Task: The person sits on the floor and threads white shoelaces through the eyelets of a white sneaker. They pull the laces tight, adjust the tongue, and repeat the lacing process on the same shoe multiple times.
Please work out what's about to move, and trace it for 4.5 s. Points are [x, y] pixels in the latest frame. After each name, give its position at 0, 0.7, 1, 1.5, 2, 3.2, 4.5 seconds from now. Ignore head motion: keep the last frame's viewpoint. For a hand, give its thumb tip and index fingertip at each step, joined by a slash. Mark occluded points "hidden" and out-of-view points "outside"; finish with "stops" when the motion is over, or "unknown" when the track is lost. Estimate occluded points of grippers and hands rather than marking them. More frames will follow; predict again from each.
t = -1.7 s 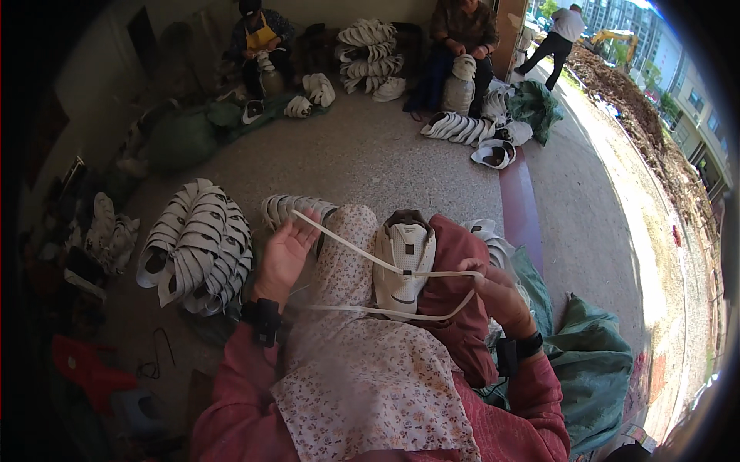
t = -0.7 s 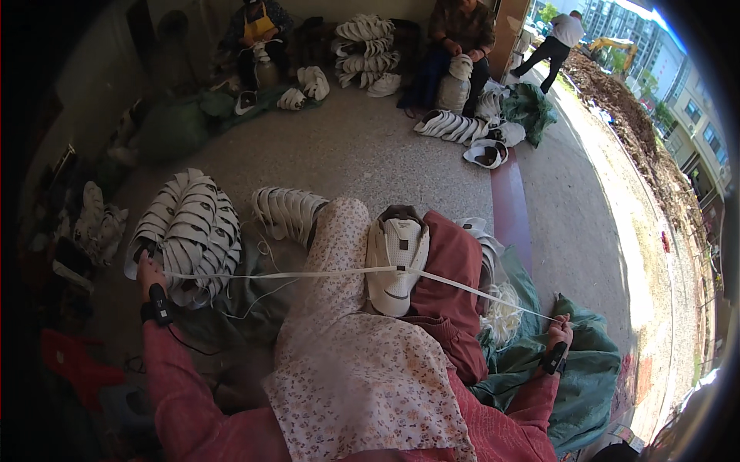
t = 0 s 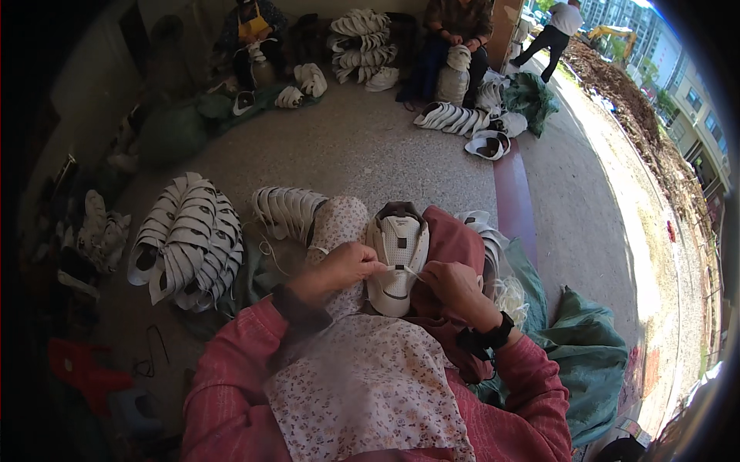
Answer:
white shoelace: [399, 268] [410, 271] [411, 274] [412, 273] [412, 267] [415, 269] [413, 254]
left hand: [384, 267]/[372, 272] [409, 262]/[410, 255] [408, 267]/[410, 263] [409, 267]/[412, 265] [410, 267]/[413, 265] [411, 266]/[416, 259] [408, 264]/[409, 255]
right hand: [425, 274]/[431, 279] [425, 275]/[431, 278] [425, 278]/[427, 280] [420, 277]/[420, 277] [415, 282]/[419, 277] [425, 273]/[425, 262] [415, 274]/[411, 259]

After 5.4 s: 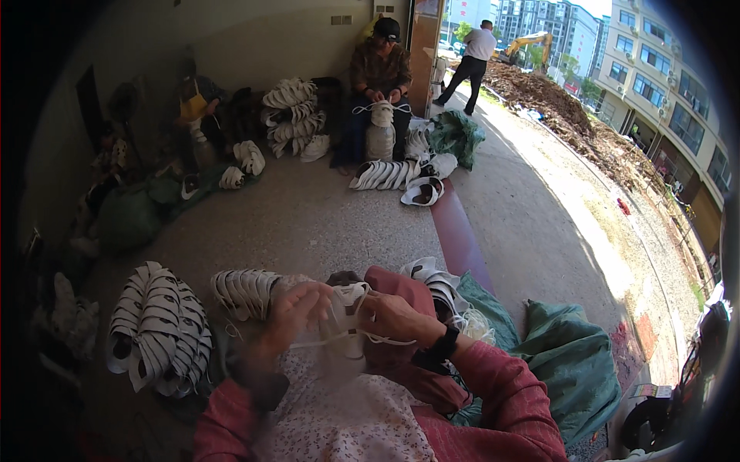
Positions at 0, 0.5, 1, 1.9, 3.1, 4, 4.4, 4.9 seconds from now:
white shoelace: [351, 333] [354, 333] [361, 331] [352, 333] [347, 335] [347, 337] [348, 339] [339, 341]
left hand: [317, 293]/[329, 292] [298, 313]/[302, 305] [329, 331]/[330, 322] [312, 306]/[309, 328] [339, 335]/[333, 336] [343, 336]/[335, 325] [342, 340]/[341, 322] [340, 340]/[333, 324]
right hand: [363, 326]/[361, 311] [421, 292]/[414, 290] [453, 303]/[446, 297] [385, 316]/[378, 315] [362, 334]/[362, 329] [361, 336]/[362, 331] [352, 322]/[349, 323] [348, 327]/[345, 326]

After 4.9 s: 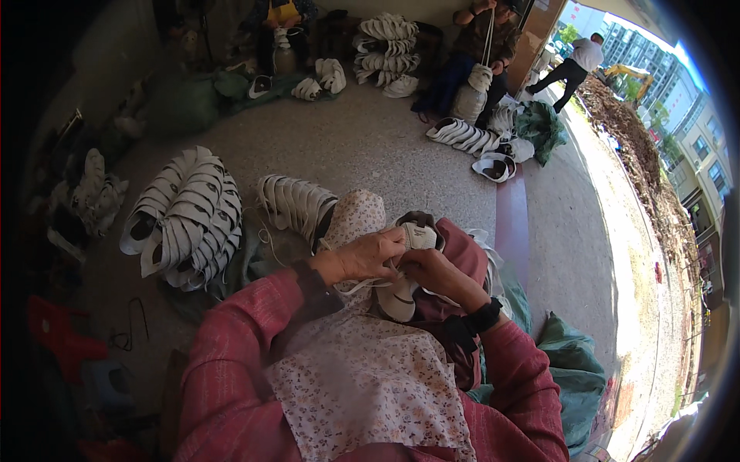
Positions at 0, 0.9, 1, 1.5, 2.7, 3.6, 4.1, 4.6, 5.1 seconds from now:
white shoelace: [391, 281] [414, 272] [424, 265] [419, 272] [420, 272] [415, 275] [419, 275] [417, 273] [428, 272]
left hand: [392, 279]/[392, 261] [438, 242]/[433, 219] [451, 218]/[452, 196] [428, 210]/[437, 229] [424, 240]/[430, 260] [405, 324]/[397, 316] [399, 279]/[400, 273] stops
right hand: [405, 269]/[401, 267] [500, 188]/[492, 194] [469, 199]/[458, 203] [443, 213]/[441, 206] [435, 237]/[424, 227] [664, 71]/[657, 69] [668, 94]/[656, 83] [653, 103]/[639, 92] [660, 78]/[645, 63]

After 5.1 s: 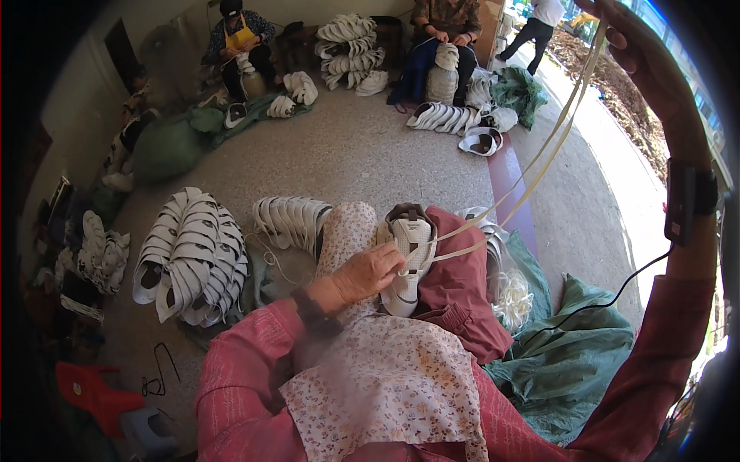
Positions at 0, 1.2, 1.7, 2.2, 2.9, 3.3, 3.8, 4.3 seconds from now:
white shoelace: [412, 266] [408, 263] [417, 253] [426, 243] [423, 221] [446, 276] [408, 259] [421, 262]
left hand: [392, 276]/[392, 270] [389, 309]/[394, 297] [403, 322]/[403, 303] [429, 270]/[426, 255] [423, 217]/[427, 234] [513, 252]/[478, 280] [180, 191]/[201, 192] [300, 252]/[290, 258]

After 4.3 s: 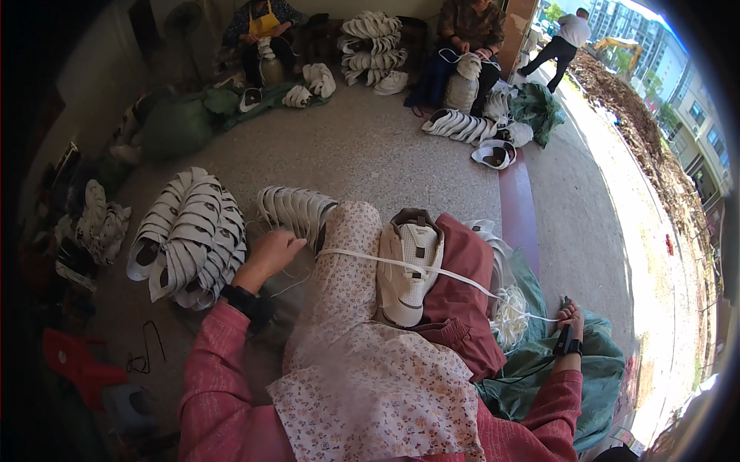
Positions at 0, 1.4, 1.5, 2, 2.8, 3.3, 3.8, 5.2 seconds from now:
white sneaker: [409, 264] [401, 268] [402, 268] [399, 268] [400, 269] [397, 266] stops
white shoelace: [420, 269] [417, 274] [418, 271] [416, 272] [414, 271] [393, 267] [409, 267] [392, 265]
left hand: [296, 246]/[285, 251] [417, 270]/[419, 265] [416, 270]/[419, 265] [414, 272]/[417, 268] [396, 235]/[392, 232] [241, 185]/[234, 177] [406, 265]/[405, 250] [289, 213]/[301, 216]
right hand: [565, 293]/[560, 293] [431, 275]/[432, 278] [433, 272]/[433, 276] [428, 278]/[429, 274] [429, 274]/[435, 264] [430, 261]/[427, 257] [430, 280]/[435, 275] [416, 260]/[414, 244]

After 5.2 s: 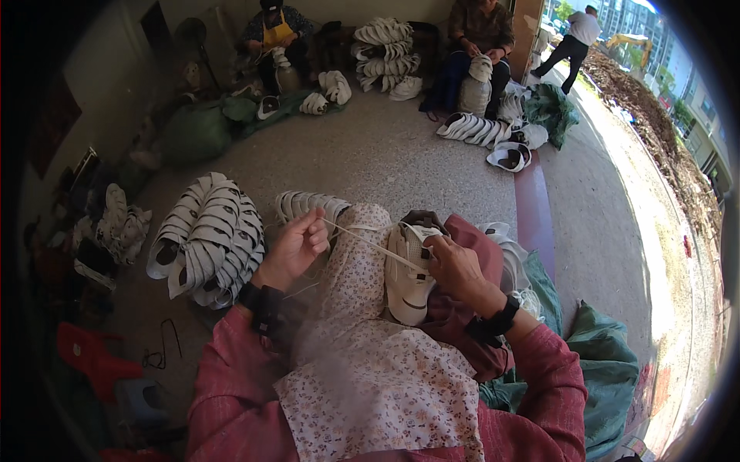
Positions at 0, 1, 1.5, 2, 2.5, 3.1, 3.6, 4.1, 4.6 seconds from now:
white shoelace: [407, 263] [415, 268] [409, 274] [408, 273] [408, 273] [405, 277] [431, 271] [428, 268] [442, 263]
left hand: [312, 210]/[322, 213] [271, 211]/[281, 219] [399, 269]/[393, 268] [401, 271]/[393, 270] [405, 269]/[403, 259] [402, 272]/[400, 260] [416, 284]/[411, 271] [407, 284]/[407, 276] [425, 290]/[437, 270]
right hand: [432, 261]/[431, 245] [500, 274]/[498, 276] [420, 276]/[422, 274] [413, 277]/[418, 275] [414, 284]/[417, 276] [418, 266]/[413, 262] [487, 208]/[487, 205] [576, 181]/[575, 185] [603, 210]/[598, 203]

